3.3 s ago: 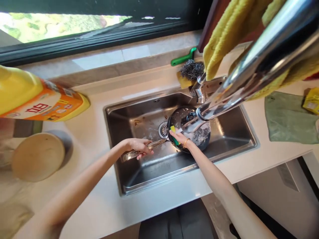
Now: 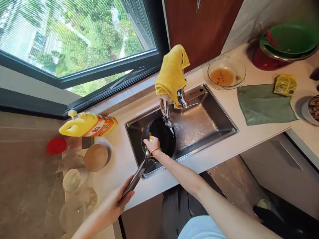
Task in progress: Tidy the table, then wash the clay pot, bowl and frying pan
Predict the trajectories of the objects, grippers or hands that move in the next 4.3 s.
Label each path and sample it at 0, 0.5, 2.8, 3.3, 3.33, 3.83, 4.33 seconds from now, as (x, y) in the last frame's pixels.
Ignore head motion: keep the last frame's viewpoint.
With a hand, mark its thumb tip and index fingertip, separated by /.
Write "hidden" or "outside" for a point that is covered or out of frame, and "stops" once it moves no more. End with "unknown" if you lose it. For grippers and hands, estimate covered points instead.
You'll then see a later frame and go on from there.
black frying pan with steel handle: (159, 139) (171, 130) (185, 128) stops
yellow and green sponge: (150, 138) (160, 130) (183, 117) (177, 132) (176, 131) (203, 128) (194, 142)
left hand: (133, 191)/(135, 176) (154, 172)/(152, 163) (162, 151)/(165, 147) stops
right hand: (144, 140)/(145, 142) (158, 134)/(158, 133) (182, 121)/(181, 120) (178, 131)/(178, 130) (177, 129)/(177, 128) (192, 134)/(195, 132) (194, 141)/(194, 142)

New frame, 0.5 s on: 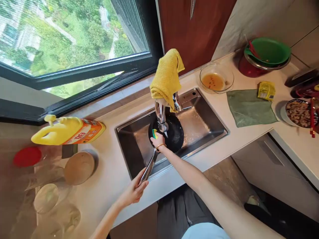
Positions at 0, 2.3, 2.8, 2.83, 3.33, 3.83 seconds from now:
black frying pan with steel handle: (166, 134) (179, 131) stops
yellow and green sponge: (155, 134) (177, 120) (171, 135) (171, 134) (197, 130) (189, 145)
left hand: (149, 180)/(146, 169) (156, 155)/(159, 151) stops
right hand: (152, 138)/(152, 137) (176, 124)/(175, 123) (172, 134)/(172, 133) (172, 132)/(171, 131) (187, 136)/(189, 134) (188, 144)/(189, 145)

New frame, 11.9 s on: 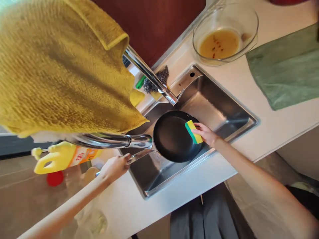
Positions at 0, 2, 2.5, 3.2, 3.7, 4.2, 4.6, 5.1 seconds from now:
black frying pan with steel handle: (176, 136) (184, 129) (184, 129) stops
yellow and green sponge: (193, 131) (178, 136) (188, 136) (177, 134) (188, 117) (188, 117) (186, 123) (185, 122)
left hand: (125, 164)/(127, 163) (163, 158)/(165, 156) stops
right hand: (191, 130)/(191, 125) (181, 139)/(180, 136) (186, 131)/(187, 131) (180, 137)/(179, 136) (189, 120)/(189, 119) (186, 116)/(186, 116) (184, 123)/(184, 122) (184, 122)/(185, 120)

